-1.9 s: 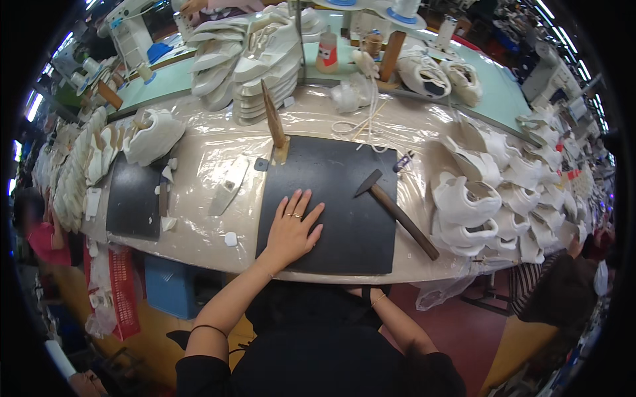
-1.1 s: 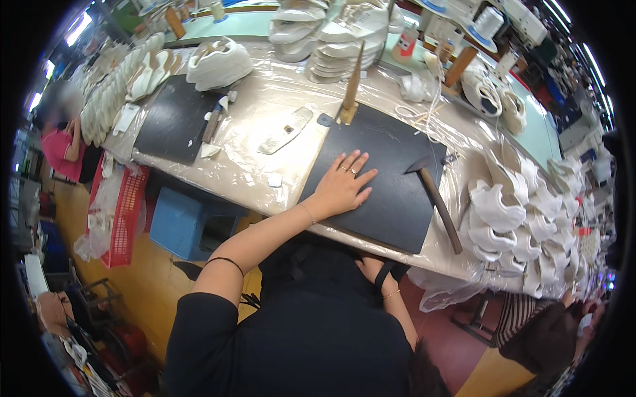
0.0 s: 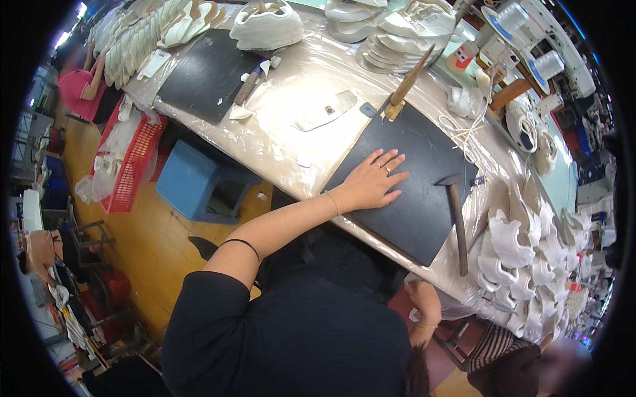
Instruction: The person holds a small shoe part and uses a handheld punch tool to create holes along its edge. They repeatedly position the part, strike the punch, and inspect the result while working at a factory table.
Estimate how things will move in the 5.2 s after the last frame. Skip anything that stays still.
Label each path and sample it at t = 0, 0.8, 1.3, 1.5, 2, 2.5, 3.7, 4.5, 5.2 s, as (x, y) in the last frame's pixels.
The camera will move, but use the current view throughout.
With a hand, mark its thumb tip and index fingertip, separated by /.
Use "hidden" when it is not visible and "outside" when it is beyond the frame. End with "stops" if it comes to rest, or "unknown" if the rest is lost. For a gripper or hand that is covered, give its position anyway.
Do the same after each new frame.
silver leather shoe heel piece with tree logo: (327, 110) (328, 108) (399, 147) (418, 154) (432, 159) (443, 141) (483, 106) (484, 107) (479, 110)
dark thread snips on a white cord: (478, 181) (478, 181) (478, 181) (473, 188) (522, 170) (489, 160) (536, 113) (536, 115) (529, 114)
left hand: (398, 192)/(406, 173) (329, 116)/(317, 98) (386, 144)/(389, 134) (406, 153)/(410, 144) (416, 161)/(420, 147) (434, 149)/(436, 137) (462, 93)/(472, 97) (464, 94)/(473, 96) (463, 105)/(461, 93)
right hand: (404, 284)/(409, 280) (401, 222)/(404, 200) (491, 178)/(495, 180) (478, 177)/(487, 183) (527, 177)/(526, 173) (468, 159)/(465, 150) (507, 109)/(503, 103) (508, 111)/(502, 104) (502, 111)/(494, 107)

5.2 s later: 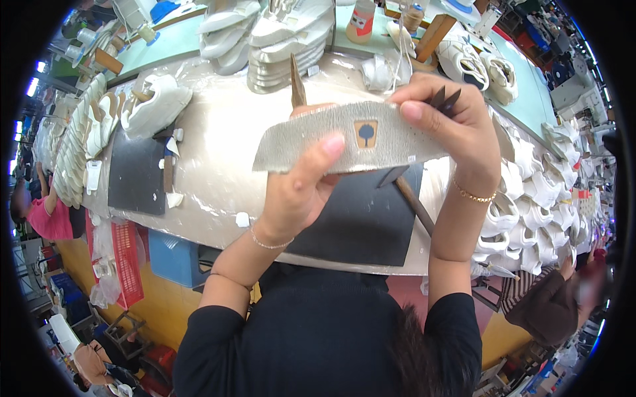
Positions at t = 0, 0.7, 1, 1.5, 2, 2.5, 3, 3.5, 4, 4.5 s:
silver leather shoe heel piece with tree logo: (360, 136) (356, 143) (372, 137) (369, 130) (367, 128) (368, 126) (367, 128) (365, 128) (365, 120) (371, 125)
dark thread snips on a white cord: (444, 101) (477, 121) (495, 119) (451, 94) (445, 85) (446, 86) (444, 86) (440, 83) (440, 76) (451, 71)
left hand: (334, 144)/(340, 109) (368, 190)/(360, 94) (381, 189)/(376, 83) (384, 181)/(380, 82) (386, 176)/(384, 78) (387, 176)/(387, 76) (385, 177)/(388, 78) (386, 179)/(383, 74) (384, 172)/(377, 67) (386, 176)/(382, 71)
right hand: (401, 112)/(391, 105) (420, 121)/(412, 106) (439, 117)/(434, 98) (407, 115)/(401, 98) (400, 111)/(400, 96) (403, 112)/(406, 99) (398, 116)/(405, 101) (392, 115)/(397, 95) (392, 104)/(400, 96) (399, 101)/(405, 101)

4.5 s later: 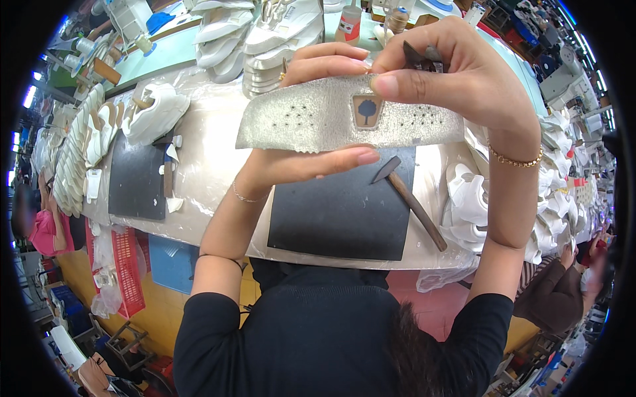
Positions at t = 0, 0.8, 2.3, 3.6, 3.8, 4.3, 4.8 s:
silver leather shoe heel piece with tree logo: (356, 112) (358, 113) (318, 147) (310, 84) (312, 84) (324, 102) (329, 101)
dark thread snips on a white cord: (422, 60) (424, 59) (372, 133) (360, 141) (359, 140) (404, 62) (376, 65)
left hand: (373, 159)/(362, 64) (372, 160)/(360, 68) (316, 146)/(321, 141) (331, 104)/(329, 94) (335, 107)/(333, 97) (345, 128)/(338, 99) (353, 130)/(346, 100)
right hand: (378, 88)/(385, 91) (379, 84)/(384, 91) (358, 129)/(349, 137) (348, 134)/(342, 141) (348, 135)/(342, 141) (380, 58)/(367, 61) (346, 83)/(343, 81)

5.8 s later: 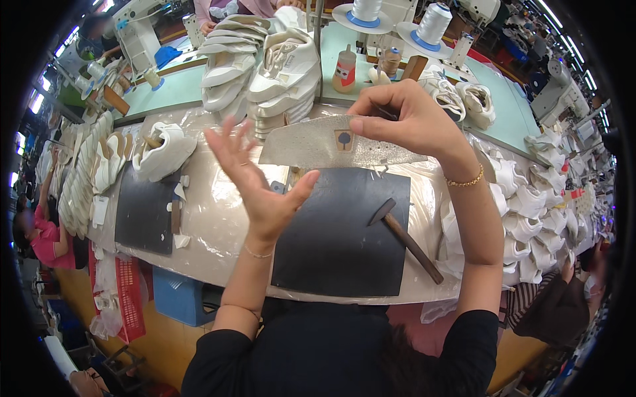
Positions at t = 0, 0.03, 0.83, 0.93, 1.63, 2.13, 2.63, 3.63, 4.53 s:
silver leather shoe heel piece with tree logo: (341, 142) (341, 142) (348, 141) (348, 141) (341, 151) (335, 171) (323, 191) (329, 202) (338, 204)
dark thread snips on a white cord: (387, 111) (387, 111) (392, 113) (392, 114) (398, 139) (393, 158) (390, 175) (385, 203) (357, 217)
left hand: (320, 171)/(268, 116) (320, 170)/(268, 116) (331, 166)/(331, 122) (332, 167)/(331, 122) outside outside (282, 217)/(306, 206) (314, 199)/(324, 195) (336, 234)/(340, 203)
right hand: (353, 129)/(355, 126) (353, 128)/(354, 125) (359, 126)/(356, 126) (360, 127)/(358, 127) (365, 143)/(362, 145) (360, 162)/(357, 162) (359, 216)/(340, 199) (363, 210)/(371, 181) (355, 228)/(354, 193)

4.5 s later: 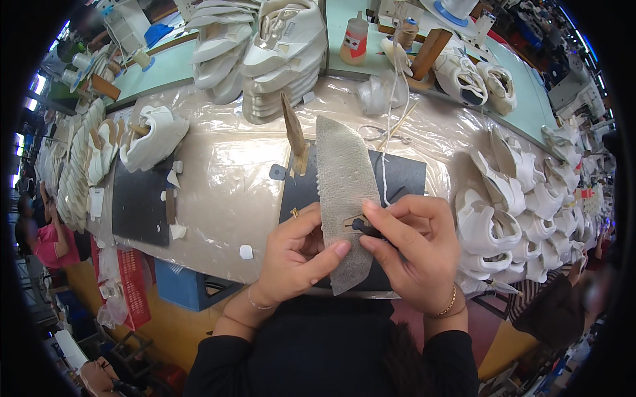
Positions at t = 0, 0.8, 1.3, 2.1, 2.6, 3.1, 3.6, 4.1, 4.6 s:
dark thread snips on a white cord: (371, 229) (357, 233) (360, 230) (364, 228) (362, 228) (363, 228) (367, 224) stops
left hand: (344, 246)/(351, 206) (349, 252)/(348, 224) (351, 249)/(354, 221) (351, 250)/(351, 216) (348, 249)/(349, 216) (354, 250)/(352, 222) (350, 253)/(336, 209) (349, 259)/(337, 213) (349, 259)/(346, 214)
right hand: (367, 238)/(369, 203) (370, 247)/(359, 222) (385, 250)/(367, 214) (375, 240)/(370, 214) (370, 240)/(367, 213) (373, 239)/(367, 216) (372, 236)/(370, 213) (377, 239)/(373, 214) (379, 238)/(374, 214)

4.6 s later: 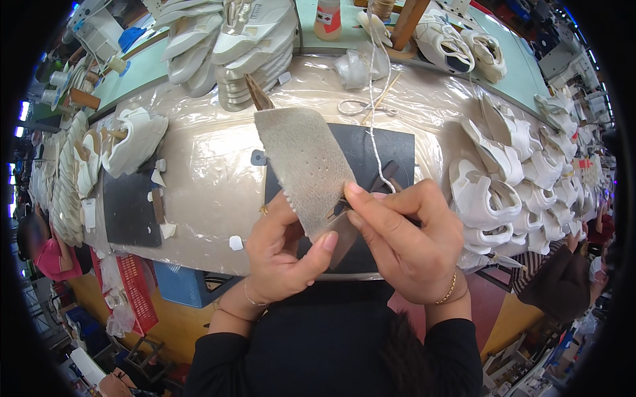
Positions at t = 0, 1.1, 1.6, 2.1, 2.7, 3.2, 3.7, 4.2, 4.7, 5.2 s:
silver leather shoe heel piece with tree logo: (317, 191) (315, 199) (312, 201) (313, 198) (307, 226) (305, 215) (301, 219) (304, 222) (302, 224) (304, 229)
dark thread snips on a white cord: (346, 203) (355, 207) (353, 209) (347, 205) (402, 230) (369, 228) (323, 208) (325, 211) (323, 212) (331, 207)
left hand: (331, 244)/(322, 194) (328, 252)/(310, 200) (330, 258)/(318, 207) (335, 253)/(326, 214) (316, 236)/(304, 180) (310, 231)/(308, 167) (312, 240)/(315, 179) (316, 243)/(328, 188) (316, 241)/(324, 185) (323, 233)/(321, 180)
right hand: (363, 218)/(351, 192) (367, 221)/(361, 193) (375, 222)/(365, 191) (365, 224)/(355, 201) (351, 240)/(360, 203) (344, 227)/(355, 204) (337, 220)/(334, 204) (338, 222)/(336, 209) (337, 222)/(334, 212) (346, 218)/(343, 209)

